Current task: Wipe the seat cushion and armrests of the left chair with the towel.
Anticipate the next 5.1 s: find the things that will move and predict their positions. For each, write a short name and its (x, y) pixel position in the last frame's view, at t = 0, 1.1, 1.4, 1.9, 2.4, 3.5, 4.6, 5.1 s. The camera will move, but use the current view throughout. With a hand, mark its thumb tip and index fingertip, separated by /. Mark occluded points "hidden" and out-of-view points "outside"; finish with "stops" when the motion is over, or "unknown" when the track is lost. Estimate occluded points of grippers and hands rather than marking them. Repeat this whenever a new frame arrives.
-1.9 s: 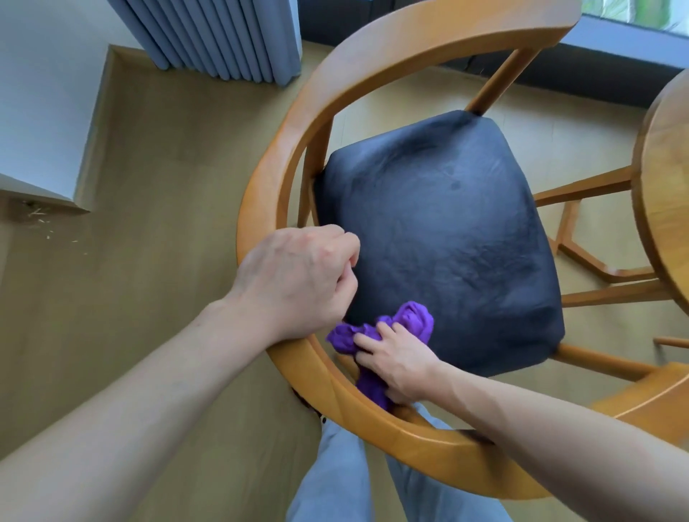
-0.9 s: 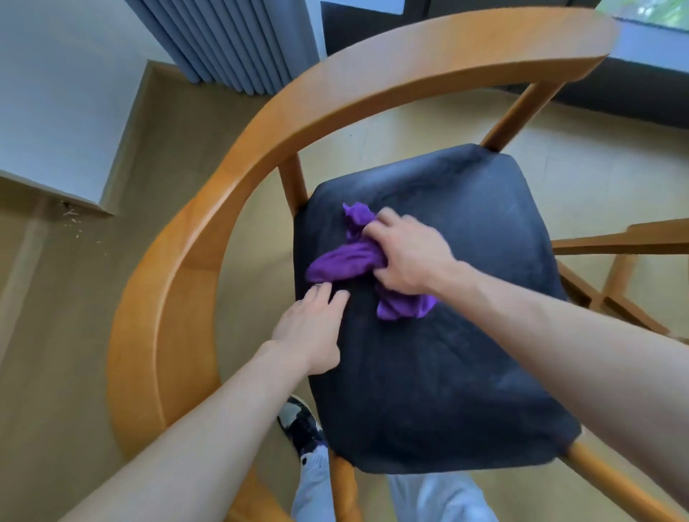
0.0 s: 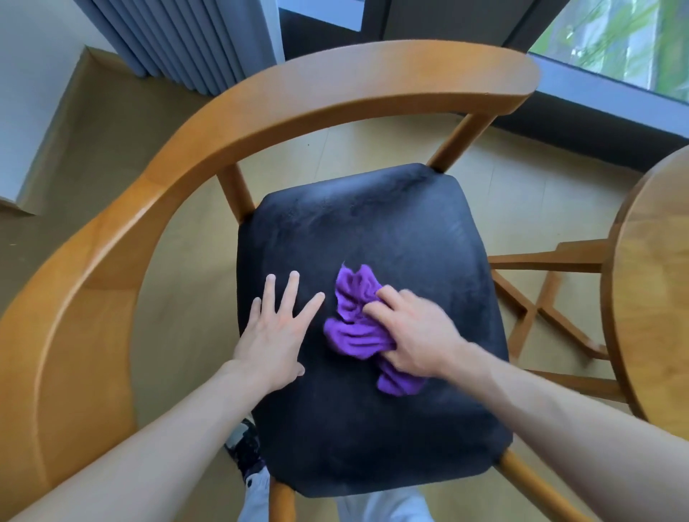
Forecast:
purple towel: (369, 328) (424, 391) (438, 389) (382, 301) (336, 253) (371, 212) (344, 358) (217, 416)
left hand: (301, 362)/(317, 287) (339, 396)/(372, 348) (342, 397)/(370, 346) (291, 347)/(287, 296) (304, 370)/(300, 344) (291, 352)/(285, 302) (330, 366)/(320, 350) (202, 364)/(196, 381)
right hand: (385, 345)/(374, 311) (443, 411)/(440, 373) (415, 407)/(455, 400) (379, 290)/(401, 273) (320, 256)/(332, 224) (387, 181)/(409, 168) (345, 368)/(354, 371) (236, 414)/(234, 357)

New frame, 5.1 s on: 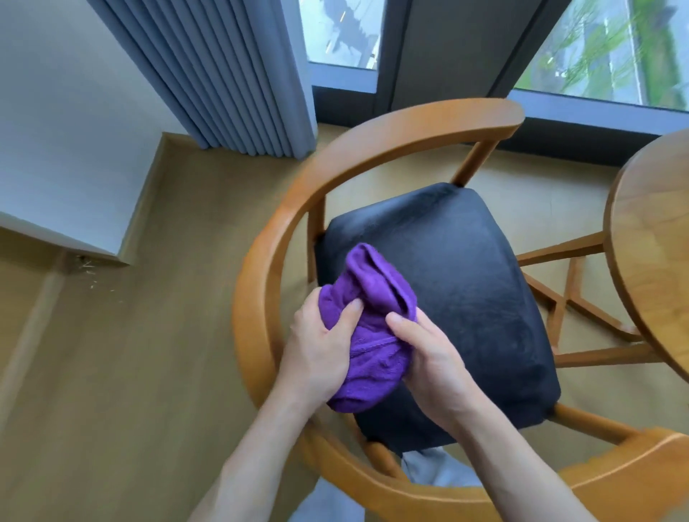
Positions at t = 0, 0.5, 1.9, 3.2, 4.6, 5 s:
purple towel: (368, 328) (217, 338) (258, 288) (358, 499) (551, 504) (613, 489)
left hand: (356, 299)/(353, 309) (132, 292)/(136, 303) (246, 251)/(273, 252) (388, 509)/(372, 485) outside/(429, 501) outside/(482, 496)
right hand: (384, 320)/(367, 299) (263, 287)/(313, 317) (248, 298)/(268, 242) (412, 510)/(367, 463) outside/(559, 477) (667, 496)/(632, 449)

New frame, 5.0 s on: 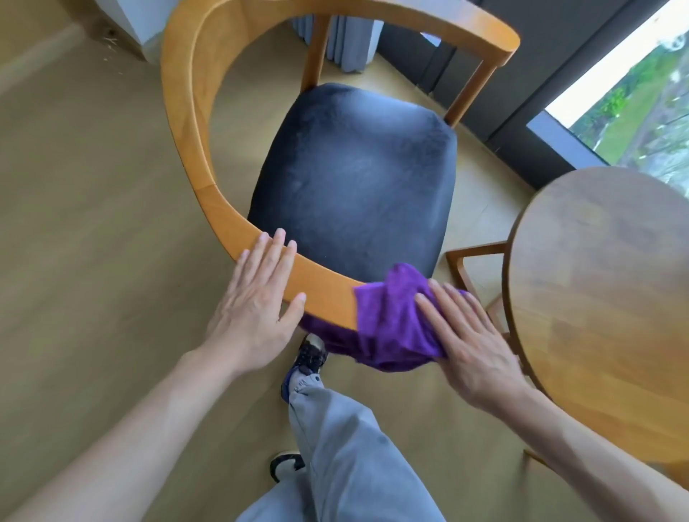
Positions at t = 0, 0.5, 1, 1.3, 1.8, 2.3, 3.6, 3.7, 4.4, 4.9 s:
purple towel: (393, 321) (358, 298) (203, 168) (185, 76) (209, 12) outside (469, 43) (471, 59) outside outside
left hand: (300, 292)/(290, 237) (263, 268)/(266, 230) (167, 134)/(130, 92) (199, 80)/(168, 48) outside outside (481, 25)/(488, 37) (492, 34)/(495, 46) outside outside
right hand: (428, 343)/(424, 294) (303, 321)/(306, 257) (160, 111)/(171, 89) (164, 2)/(190, 20) outside outside (497, 29)/(521, 33) (510, 47)/(524, 57) outside outside

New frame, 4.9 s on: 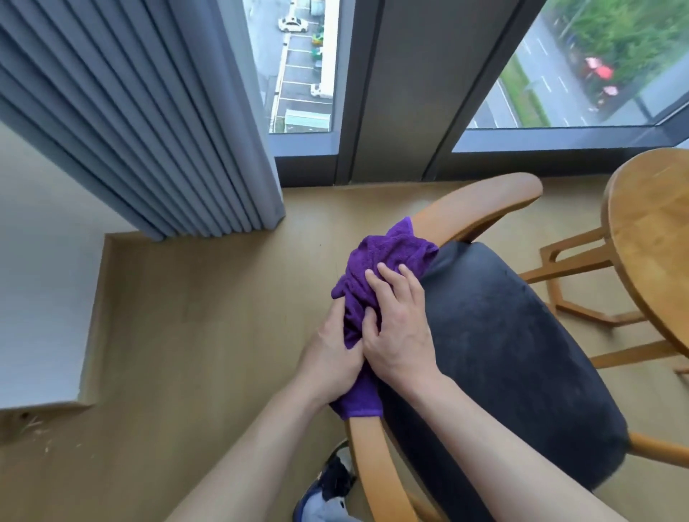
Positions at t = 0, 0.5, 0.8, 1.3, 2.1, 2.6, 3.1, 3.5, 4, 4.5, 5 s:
purple towel: (366, 296) (359, 479) outside outside outside outside outside outside outside outside outside
left hand: (370, 328)/(367, 299) (366, 498)/(369, 508) outside outside outside outside outside outside outside outside outside
right hand: (372, 311)/(371, 275) (355, 459)/(343, 413) outside outside outside outside outside outside outside outside outside

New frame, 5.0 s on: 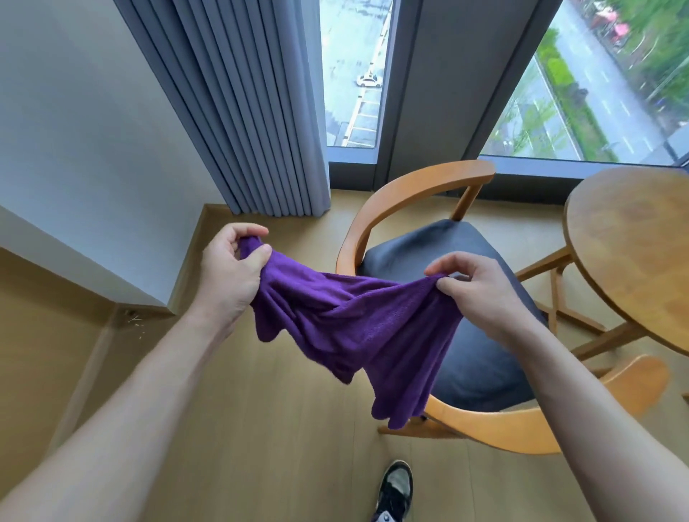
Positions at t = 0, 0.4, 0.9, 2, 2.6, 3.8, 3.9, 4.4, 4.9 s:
purple towel: (361, 323) (367, 330) (370, 332) (318, 221) (323, 183) (365, 304) (355, 307) (354, 264) (415, 191)
left hand: (265, 249)/(266, 232) (361, 245)/(381, 209) (342, 344)/(341, 350) (201, 127)/(202, 146) (197, 32)/(208, 81) (372, 341)/(346, 318) (378, 336)/(344, 307) (356, 240)/(358, 227) (418, 189)/(423, 163)
right hand: (444, 282)/(425, 275) (368, 292)/(374, 280) (382, 309)/(388, 318) (406, 147)/(394, 151) (339, 100)/(336, 149) (361, 321)/(365, 288) (356, 313)/(362, 286) (350, 236)/(356, 237) (426, 177)/(463, 186)

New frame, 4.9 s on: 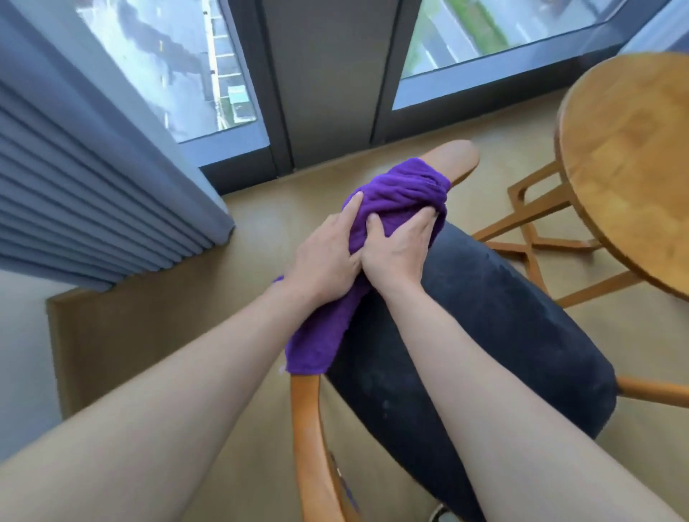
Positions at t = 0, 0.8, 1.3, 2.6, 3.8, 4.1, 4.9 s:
purple towel: (364, 242) (365, 245) (335, 462) outside outside outside outside
left hand: (369, 243)/(358, 189) (352, 294)/(327, 235) outside/(317, 469) outside outside outside outside
right hand: (372, 213)/(434, 203) (355, 256)/(362, 207) (321, 478)/(283, 433) outside outside outside outside

